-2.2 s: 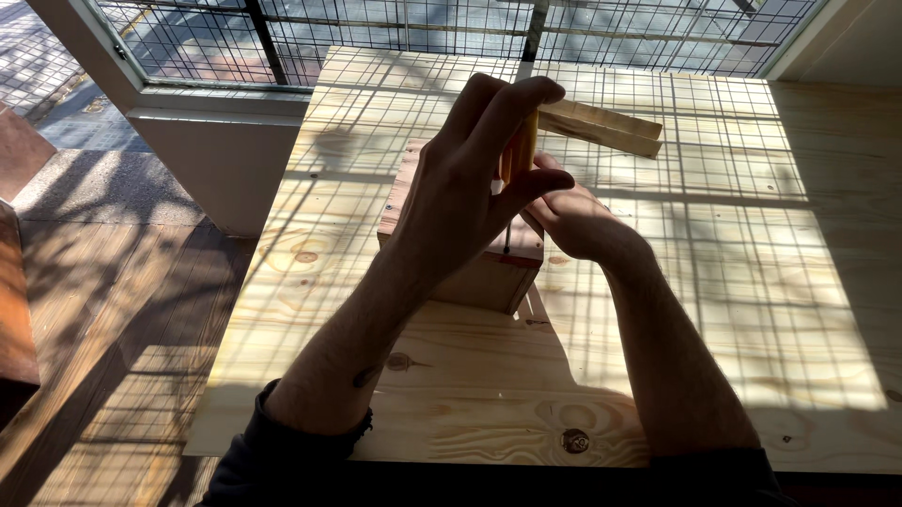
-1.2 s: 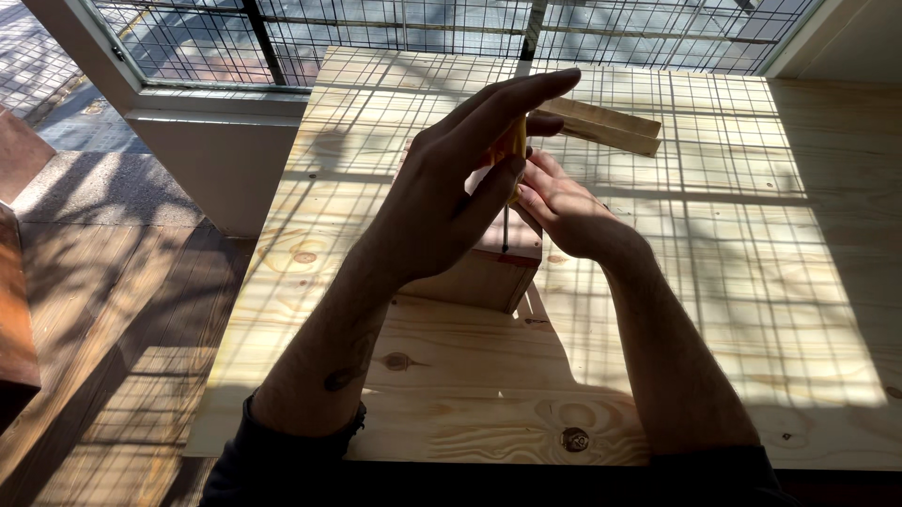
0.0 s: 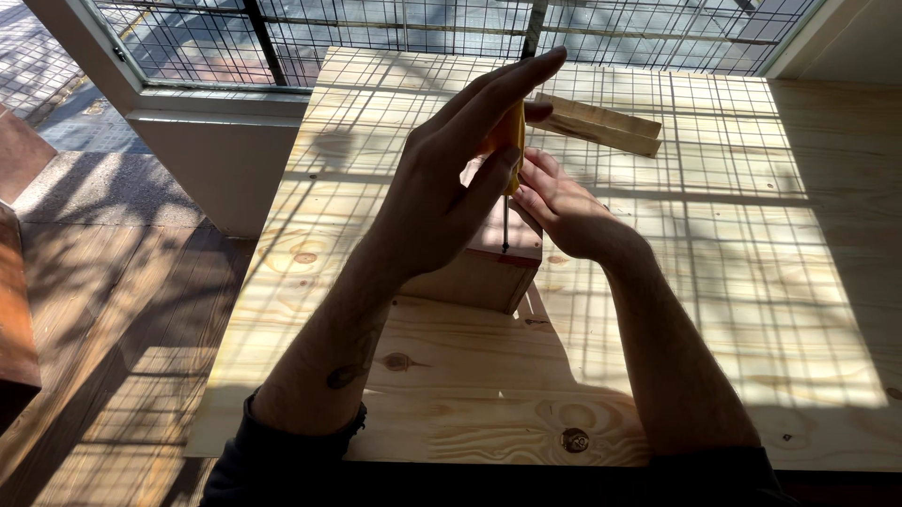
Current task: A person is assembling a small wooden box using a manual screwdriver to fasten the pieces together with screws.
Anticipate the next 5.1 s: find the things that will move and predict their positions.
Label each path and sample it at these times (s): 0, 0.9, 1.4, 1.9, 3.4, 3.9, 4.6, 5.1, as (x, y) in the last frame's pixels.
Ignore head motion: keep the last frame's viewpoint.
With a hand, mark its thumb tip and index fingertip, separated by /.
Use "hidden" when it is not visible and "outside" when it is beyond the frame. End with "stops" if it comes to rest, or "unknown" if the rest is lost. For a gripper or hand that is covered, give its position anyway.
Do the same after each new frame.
yellow-handled screwdriver: (510, 163) (489, 158) (497, 160) (504, 160) (484, 140) (446, 121) (424, 108) (386, 130)
small black screw: (506, 248) (504, 247) (504, 248) (504, 246) (508, 238) (505, 245) (547, 180) (604, 209)
left hand: (516, 153)/(543, 54) (551, 162)/(524, 57) (537, 169)/(537, 81) (507, 166)/(541, 64) (532, 142)/(487, 55) (489, 105)/(436, 30) (465, 85)/(398, 14) (403, 123)/(404, 48)
right hand: (518, 188)/(496, 161) (518, 190)/(497, 179) (514, 195)/(485, 168) (518, 187)/(493, 155) (501, 244)/(507, 250) (510, 249)/(490, 242) (560, 182)/(554, 181) (607, 209)/(607, 208)

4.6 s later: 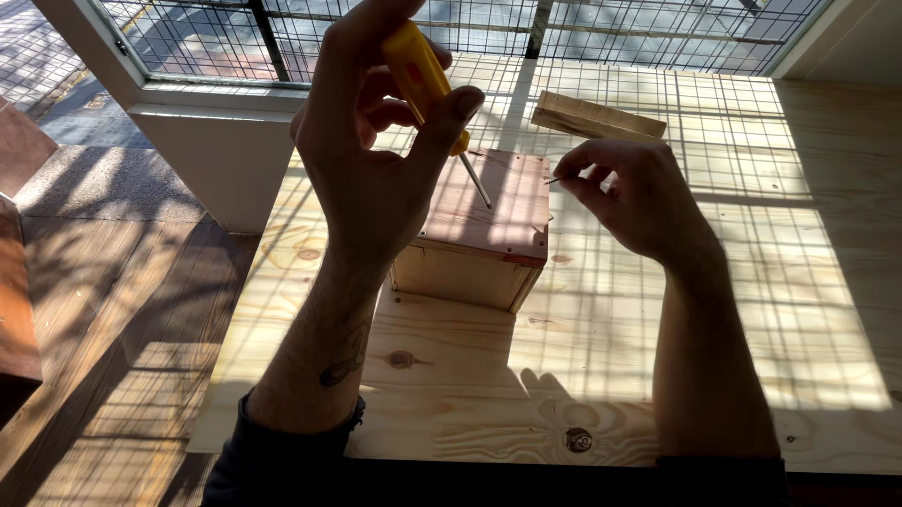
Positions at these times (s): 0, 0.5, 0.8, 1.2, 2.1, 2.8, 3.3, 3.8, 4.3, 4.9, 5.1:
yellow-handled screwdriver: (434, 107) (393, 129) (399, 154) (420, 170) (478, 141) (496, 153) (522, 157) (505, 156) (517, 166) (502, 160) (488, 149)
small black screw: (552, 180) (609, 209) hidden hidden hidden hidden hidden hidden hidden hidden hidden
small black screw: (424, 234) (424, 234) (424, 234) (424, 234) (424, 234) (478, 236) stops
left hand: (476, 83)/(411, 12) (410, 121)/(412, 46) (410, 156)/(418, 94) (429, 182)/(447, 120) (501, 122)/(512, 59) (530, 147)/(532, 76) (551, 165)/(562, 99) (516, 121)/(546, 89) (514, 140)/(571, 118) (505, 136)/(541, 79) (544, 150)/(521, 53)
right hand: (566, 183)/(560, 181) (611, 209)/(612, 208) (609, 204)/(615, 199) (558, 201)/(559, 170) (509, 277)/(494, 173) (518, 268)/(497, 182) (509, 279)/(503, 195) (507, 278)/(500, 182) (506, 278)/(501, 185) (505, 279)/(499, 179) (504, 278)/(497, 177)

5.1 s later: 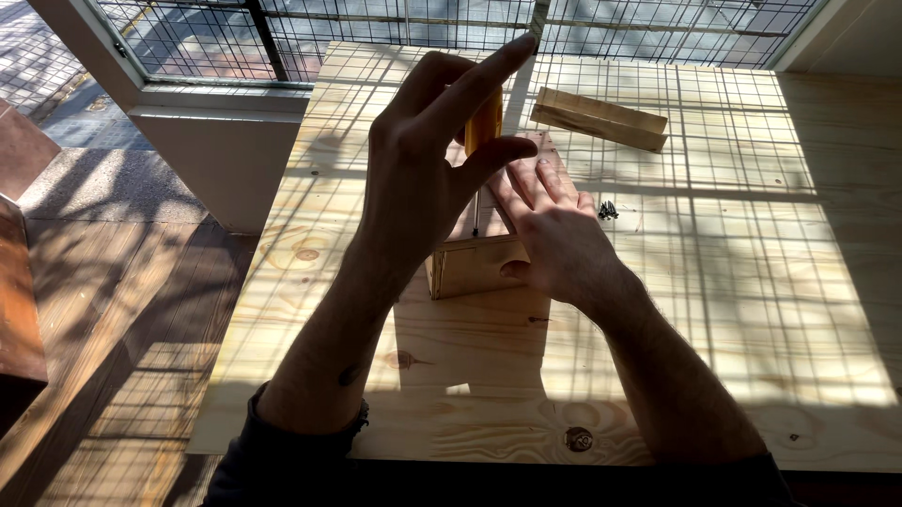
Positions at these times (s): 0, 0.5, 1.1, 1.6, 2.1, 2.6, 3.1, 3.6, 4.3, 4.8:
left hand: (539, 145)/(513, 45) (537, 124)/(505, 65) (530, 117)/(524, 68) (548, 142)/(540, 77) (534, 135)/(539, 69) (528, 133)/(539, 66) (499, 131)/(523, 53) (495, 128)/(526, 50) (542, 139)/(513, 40) (535, 141)/(515, 52)

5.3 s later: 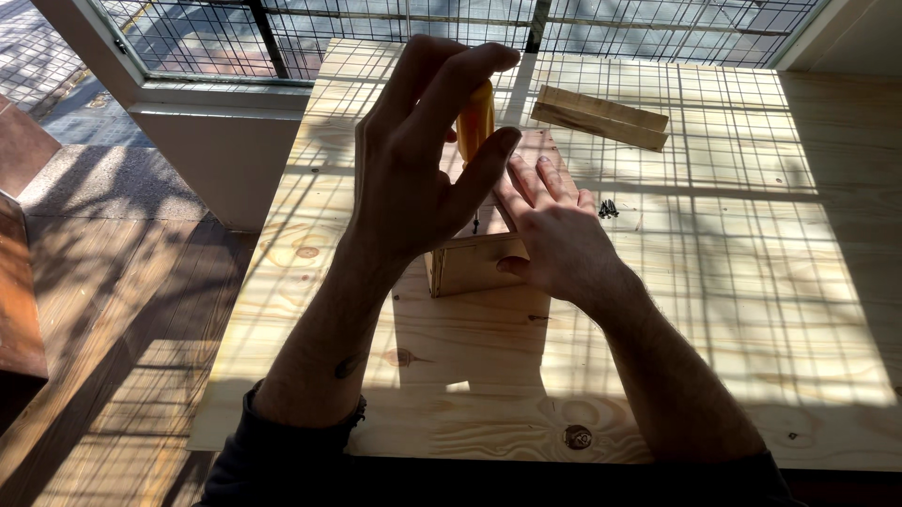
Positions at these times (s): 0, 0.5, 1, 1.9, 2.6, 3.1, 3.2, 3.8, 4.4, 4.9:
yellow-handled screwdriver: (475, 138) (478, 134) (485, 131) (478, 122) (478, 123) (418, 83) (420, 80) (444, 96) (382, 96) (411, 135)
small black screw: (476, 225) (476, 223) (475, 222) (471, 218) (479, 221) (550, 173) (587, 160) (610, 200) hidden hidden
left hand: (513, 126)/(510, 58) (491, 134)/(513, 52) (495, 125)/(510, 28) (520, 130)/(502, 19) (490, 129)/(503, 34) (450, 72)/outside (454, 77)/(396, 5) (472, 96)/(437, 8) (404, 88)/(400, 53) (426, 149)/(421, 133)
right hand: (497, 269)/(495, 171) (495, 268)/(497, 172) (491, 268)/(495, 172) (465, 228)/(487, 229) (463, 223)/(489, 227) (548, 160)/(548, 159) (588, 149)/(586, 146) (610, 196)/(618, 192) (592, 158)/(605, 169) (527, 238)/(548, 246)

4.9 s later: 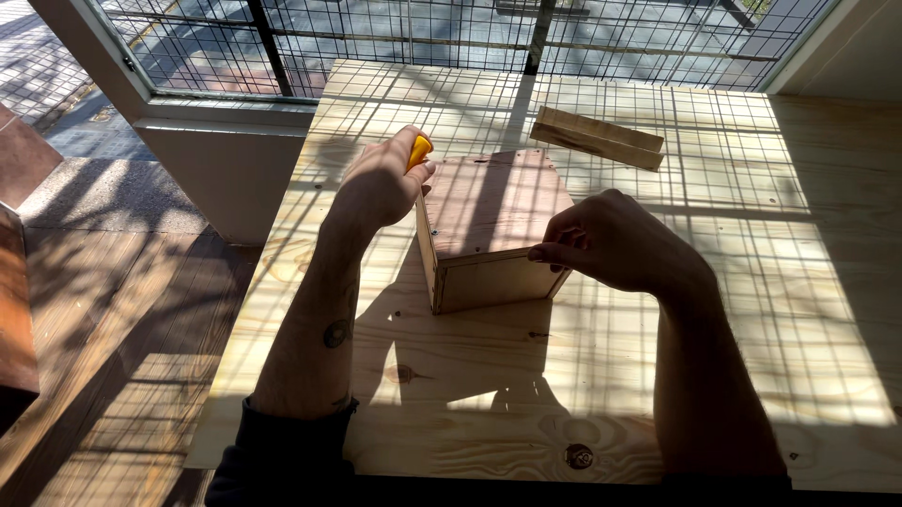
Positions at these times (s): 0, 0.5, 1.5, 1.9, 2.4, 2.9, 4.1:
yellow-handled screwdriver: (414, 155) (408, 175) (412, 182) (422, 187) (441, 152) (493, 182) (521, 190)
small wooden box: (495, 231) (483, 243) (491, 258) (490, 257) (468, 250) stops
small black screw: (434, 232) (434, 232) (434, 232) (434, 232) (434, 232) (434, 232) (490, 272)
left hand: (429, 169)/(424, 153) (426, 190)/(424, 169) (422, 204)/(418, 193) (438, 205)/(434, 164) (456, 131)/(469, 132) (507, 164)/(521, 144) (556, 195)/(550, 132)
right hand: (529, 257)/(549, 264) (552, 253)/(583, 236) (558, 212)/(559, 222) (551, 322)/(540, 296) (550, 277)/(570, 246) (526, 317)/(504, 202) (512, 324)/(504, 224)

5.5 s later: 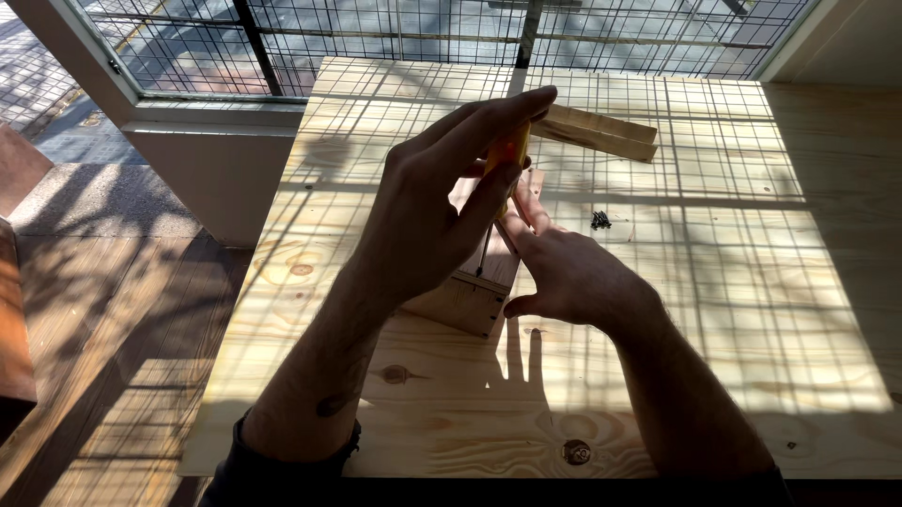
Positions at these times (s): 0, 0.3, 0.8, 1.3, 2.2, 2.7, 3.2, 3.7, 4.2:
left hand: (522, 161)/(538, 91) (528, 159)/(527, 93) (513, 154)/(539, 100) (520, 170)/(539, 86) (512, 164)/(540, 98) (539, 172)/(538, 91) (539, 169)/(530, 87) (559, 184)/(526, 85) (552, 170)/(529, 86)
right hand: (505, 321)/(493, 199) (504, 320)/(492, 200) (502, 319)/(489, 204) (502, 319)/(489, 212) (503, 318)/(489, 203) (502, 319)/(491, 217) (503, 318)/(491, 211) (499, 318)/(491, 224) (502, 318)/(488, 211)

